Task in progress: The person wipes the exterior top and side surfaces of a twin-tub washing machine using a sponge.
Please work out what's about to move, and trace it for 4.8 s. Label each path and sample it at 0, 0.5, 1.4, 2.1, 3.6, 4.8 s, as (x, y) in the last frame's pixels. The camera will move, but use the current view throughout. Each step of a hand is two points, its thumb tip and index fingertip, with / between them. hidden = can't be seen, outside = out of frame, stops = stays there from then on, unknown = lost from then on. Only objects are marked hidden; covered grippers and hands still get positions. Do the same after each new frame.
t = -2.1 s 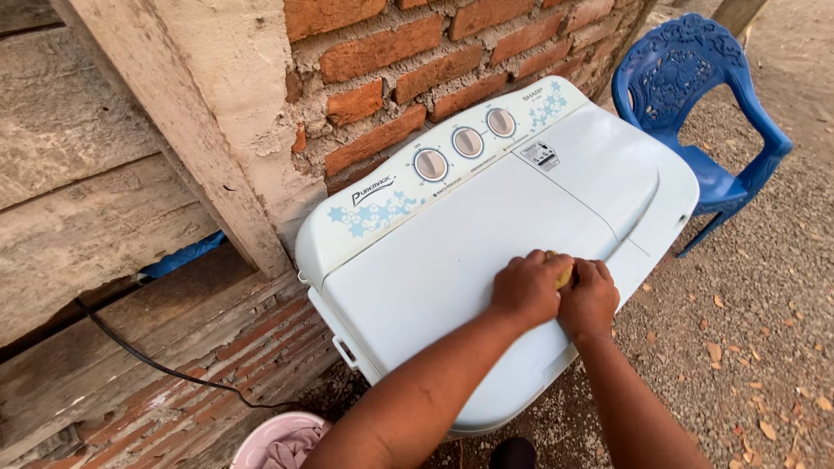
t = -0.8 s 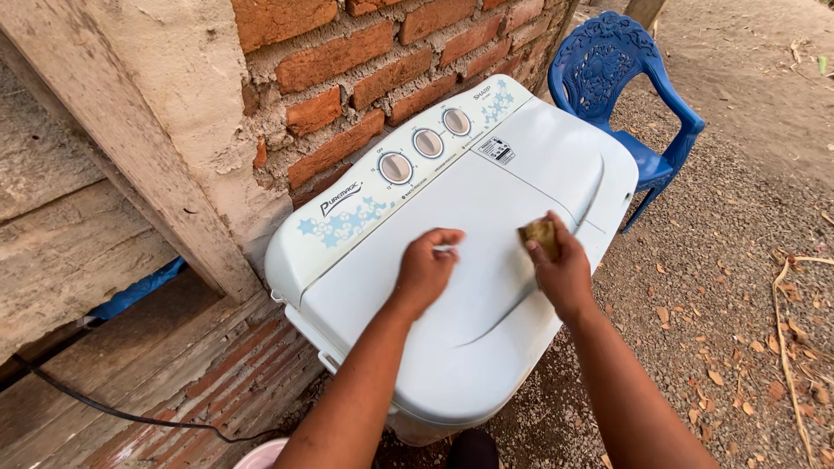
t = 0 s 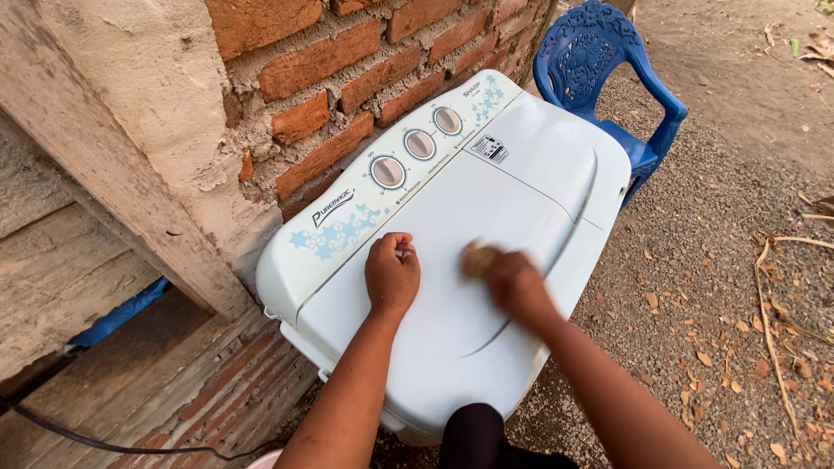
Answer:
yellow-brown sponge: (478, 261) (499, 240) (443, 218) (462, 221) (446, 240) (484, 221)
left hand: (409, 249)/(410, 242) (414, 246)/(409, 240) (432, 220)/(426, 213) (426, 214)/(425, 212) (426, 212)/(426, 214) (419, 212)/(422, 215)
right hand: (498, 277)/(489, 275) (506, 250)/(496, 249) (464, 233)/(448, 221) (476, 228)/(467, 225) (470, 252)/(453, 243) (489, 237)/(482, 220)

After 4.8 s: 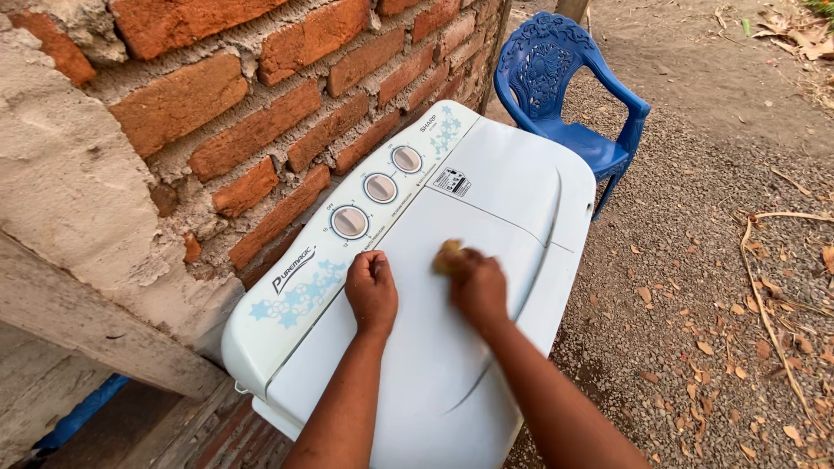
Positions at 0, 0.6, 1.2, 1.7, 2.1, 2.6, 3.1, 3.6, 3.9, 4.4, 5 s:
yellow-brown sponge: (450, 257) (489, 252) (434, 315) (404, 336) (454, 306) (483, 317) (537, 282) (475, 384) (515, 289) (450, 348) (395, 317)
left hand: (381, 257)/(386, 259) (387, 258)/(390, 262) (394, 266)/(396, 267) (394, 278)/(397, 278) (388, 288)/(391, 288) (446, 313)/(441, 310) (455, 317)/(444, 314) (448, 314)/(439, 311) (431, 308)/(427, 305) (359, 277)/(368, 281) (348, 270)/(350, 270)
right hand: (457, 272)/(446, 256) (490, 265)/(483, 251) (452, 329)/(441, 316) (428, 353)/(408, 341) (461, 328)/(447, 321) (503, 335)/(478, 334) (545, 299)/(528, 288) (500, 375)/(484, 389) (512, 302)/(501, 290) (448, 395)/(427, 403) (420, 346)/(402, 327)

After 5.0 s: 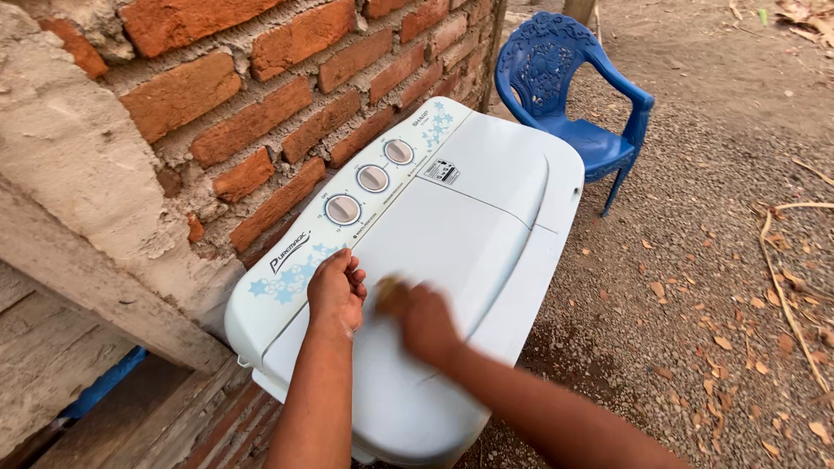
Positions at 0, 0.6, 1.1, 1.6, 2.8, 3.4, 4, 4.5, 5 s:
yellow-brown sponge: (388, 296) (363, 293) (335, 299) (319, 267) (342, 229) (340, 216) (440, 273) (473, 269) (504, 266)
left hand: (344, 252)/(346, 253) (358, 254)/(357, 254) (319, 260)/(321, 261) (306, 261)/(308, 255) (355, 232)/(319, 208) (342, 235)/(338, 214) (430, 286)/(426, 256) (461, 284)/(456, 275) (492, 284)/(488, 257)
right hand: (411, 322)/(395, 305) (385, 321)/(367, 303) (368, 304)/(344, 292) (335, 295)/(320, 280) (382, 273)/(376, 262) (411, 268)/(404, 264) (468, 254)/(465, 241) (456, 233)/(458, 220) (504, 299)/(515, 273)

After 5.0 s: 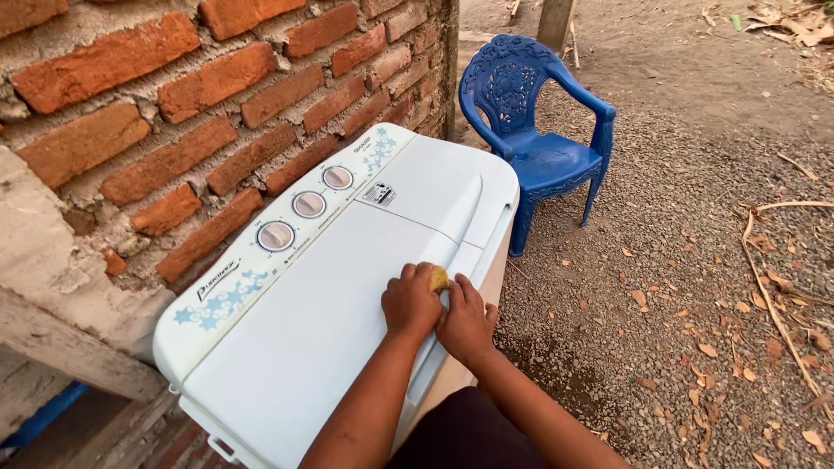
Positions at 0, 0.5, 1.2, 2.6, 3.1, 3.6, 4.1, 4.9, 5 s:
yellow-brown sponge: (435, 278) (442, 261) (507, 182) (414, 152) (413, 138) (457, 146) (396, 155) (378, 161) (380, 154)
left hand: (425, 296)/(420, 270) (456, 270)/(441, 258) (512, 187)/(500, 179) (425, 161)/(423, 150) (416, 150)/(411, 129) (453, 152)/(447, 144) (399, 166)/(391, 152) (377, 167)/(369, 163) (377, 160)/(369, 154)
right hand: (439, 310)/(450, 283) (456, 291)/(468, 264) (495, 248)/(507, 224) (485, 187)/(481, 174) (473, 177)/(469, 164) (472, 170)/(468, 160) (469, 170)/(463, 161) (444, 190)/(438, 180) (443, 187)/(437, 178)

